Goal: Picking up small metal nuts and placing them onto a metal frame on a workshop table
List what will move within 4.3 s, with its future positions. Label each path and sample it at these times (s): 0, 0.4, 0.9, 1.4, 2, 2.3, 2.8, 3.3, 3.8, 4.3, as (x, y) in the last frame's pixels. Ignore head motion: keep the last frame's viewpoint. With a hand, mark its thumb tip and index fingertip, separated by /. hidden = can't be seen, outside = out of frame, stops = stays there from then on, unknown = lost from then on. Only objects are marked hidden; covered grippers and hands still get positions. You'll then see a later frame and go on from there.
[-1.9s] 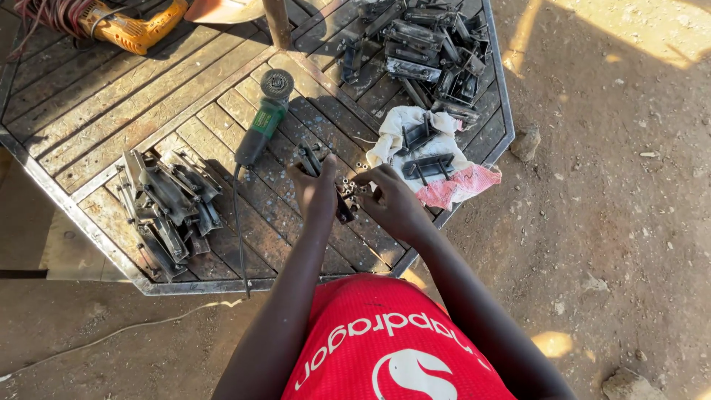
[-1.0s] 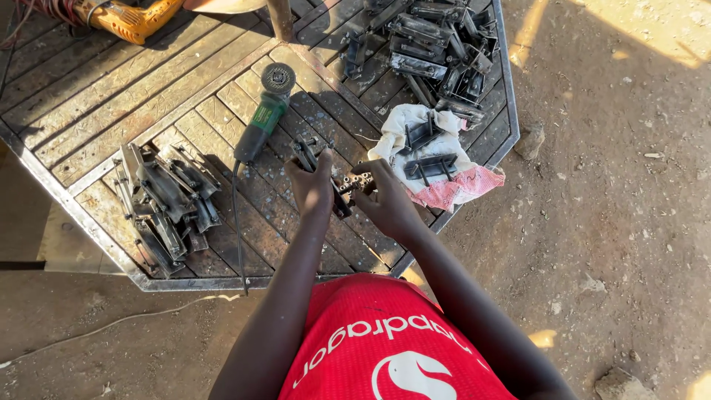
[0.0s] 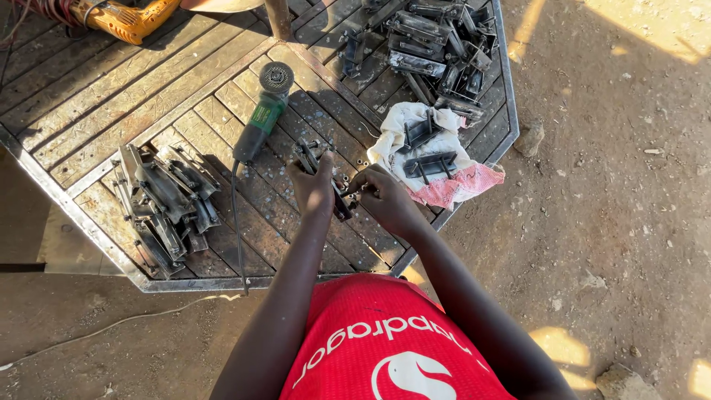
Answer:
left hand: (318, 159)/(298, 164) (321, 159)/(298, 163) (317, 143)/(301, 153) (311, 142)/(288, 160) (323, 138)/(302, 155) (318, 138)/(300, 158) (304, 143)/(299, 154) (306, 137)/(288, 155) (296, 149)/(305, 159) (285, 157)/(306, 155)
right hand: (361, 191)/(353, 189) (363, 188)/(357, 181) (364, 177)/(363, 194) (373, 182)/(359, 186) (361, 189)/(360, 194) (357, 184)/(352, 189) (356, 194)/(353, 194) (353, 175)/(351, 190) (350, 190)/(352, 192) (355, 198)/(351, 188)

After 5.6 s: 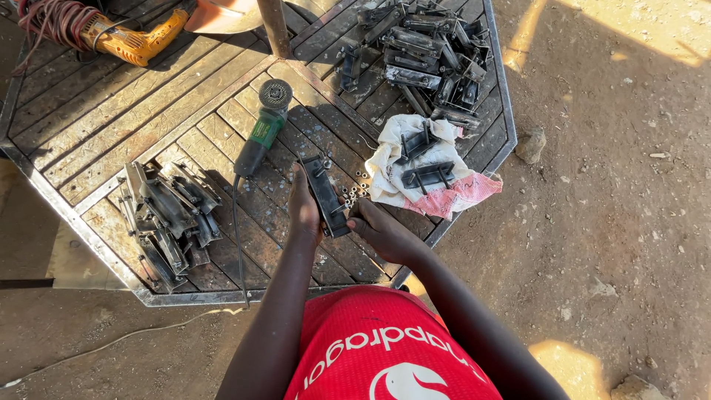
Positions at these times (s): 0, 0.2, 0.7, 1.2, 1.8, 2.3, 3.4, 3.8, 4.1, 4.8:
dark metal bracket with bolts: (324, 197) (327, 195) (325, 196) (328, 204) (350, 204) (339, 201) (345, 206) stops
left hand: (297, 170)/(315, 168) (299, 166)/(311, 159) (296, 167)/(320, 174) (315, 168)/(328, 185) (350, 168)/(359, 164) (333, 164)/(343, 166) (345, 169)/(353, 168) stops
right hand: (350, 213)/(353, 219) (354, 203)/(352, 227) (343, 214)/(347, 228) (335, 220)/(342, 225) (376, 158)/(371, 179) (373, 164)/(367, 166) (374, 166)/(369, 176) (374, 175)/(373, 171) (372, 175)/(373, 172) (377, 168)/(372, 167)

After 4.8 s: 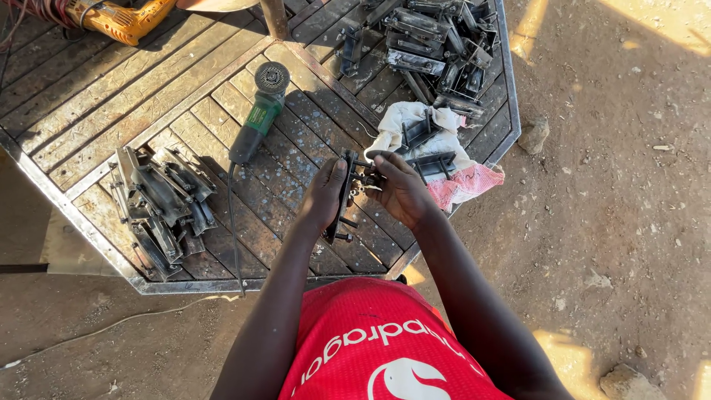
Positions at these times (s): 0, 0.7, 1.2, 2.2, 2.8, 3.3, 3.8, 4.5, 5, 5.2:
dark metal bracket with bolts: (341, 197) (343, 199) (319, 183) (318, 183) (329, 193) (341, 185) (334, 181) (333, 183) stops
left hand: (342, 160)/(353, 162) (346, 163)/(356, 163) (285, 154)/(288, 163) (286, 156)/(312, 160) (320, 148)/(337, 173) (333, 146)/(343, 160) (319, 144)/(334, 154) (319, 146)/(333, 157) (326, 147)/(337, 160) (326, 148)/(335, 162)
right hand: (376, 158)/(371, 157) (376, 162)/(368, 162) (349, 187)/(342, 200) (336, 197)/(340, 212) (333, 204)/(345, 215) (359, 159)/(360, 161) (359, 166)/(361, 163) (353, 169)/(360, 150) (356, 163)/(357, 155) (357, 159)/(365, 154)

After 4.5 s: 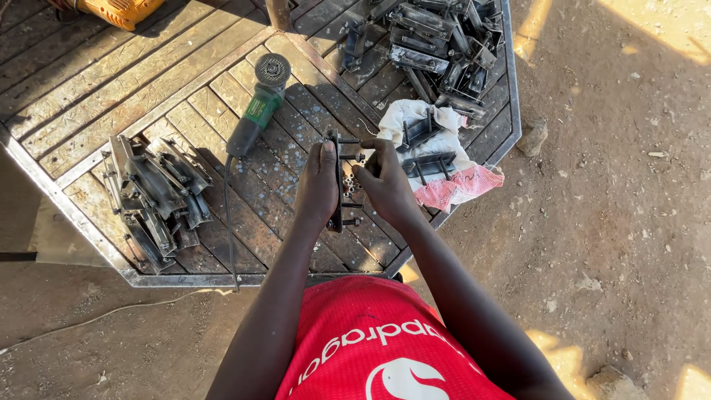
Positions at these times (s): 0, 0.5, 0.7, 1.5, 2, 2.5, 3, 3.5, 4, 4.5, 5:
dark metal bracket with bolts: (336, 181) (338, 182) (339, 183) (340, 186) (338, 187) (338, 186) (335, 192) (352, 200) (375, 202) (348, 184) (318, 167)
left hand: (323, 143)/(336, 154) (330, 143)/(339, 157) (329, 145)/(338, 159) (335, 147)/(343, 160) (330, 149)/(337, 162) (332, 147)/(340, 160) (331, 154)/(336, 166) (349, 156)/(347, 167) (364, 167)/(360, 176) (334, 151)/(335, 163) (304, 134)/(309, 149)
right hand: (357, 167)/(365, 149) (360, 162)/(360, 153) (361, 158)/(369, 152) (369, 174)/(364, 160) (364, 172)/(366, 161) (364, 171)/(366, 150) (362, 164)/(356, 175) (370, 180)/(373, 173) (391, 180)/(394, 172) (373, 167)/(376, 162) (359, 170)/(363, 173)

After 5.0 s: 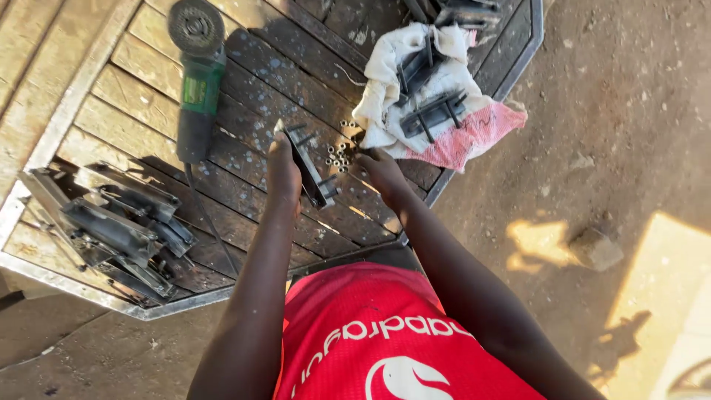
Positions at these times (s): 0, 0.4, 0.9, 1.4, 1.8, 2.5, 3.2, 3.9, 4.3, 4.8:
dark metal bracket with bolts: (306, 166) (300, 165) (297, 167) (308, 168) (317, 178) (291, 183) (292, 175) (151, 160) (143, 139) (143, 139)
left hand: (278, 133)/(286, 138) (261, 152)/(278, 153) (259, 149)/(296, 145) (275, 150)/(278, 134) (288, 147)/(315, 153) (253, 166)/(280, 163) (274, 164)/(282, 171) (128, 145)/(138, 150) (252, 115)/(254, 131) (349, 127)/(341, 128)
right hand: (356, 155)/(360, 150) (327, 174)/(326, 196) (324, 204)/(327, 197) (331, 211)/(338, 224) (330, 211)/(335, 225) (320, 200)/(320, 220) (319, 186)/(314, 186) (331, 181)/(329, 181) (330, 139)/(329, 145) outside

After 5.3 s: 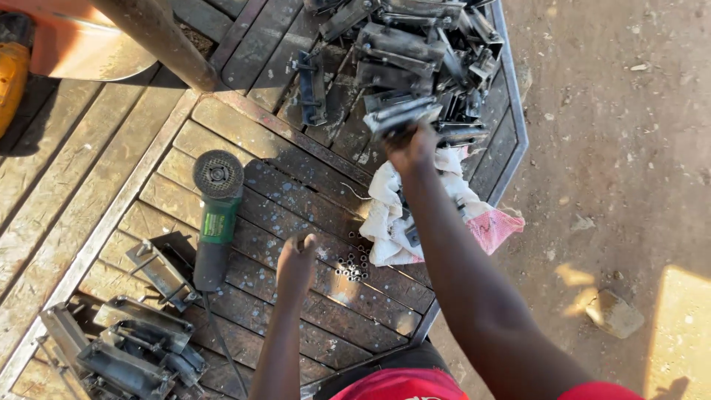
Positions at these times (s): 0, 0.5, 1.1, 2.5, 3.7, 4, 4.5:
shiny metal bracket with bolts: (402, 116) (329, 254) (145, 285) (110, 283) stops
dark metal bracket with bolts: (312, 88) (312, 88) (312, 88) (296, 242) (296, 298) (293, 303) (302, 302)
left hand: (310, 234)/(310, 237) (352, 256)/(338, 253) (176, 295)/(136, 294) (260, 217)/(301, 216) (299, 328)/(282, 317) (292, 337)/(273, 321) (317, 335)/(296, 312)
right hand: (406, 128)/(410, 128) (327, 292)/(324, 283) (337, 294)/(332, 288) (300, 272)/(301, 250) outside outside outside/(342, 385)

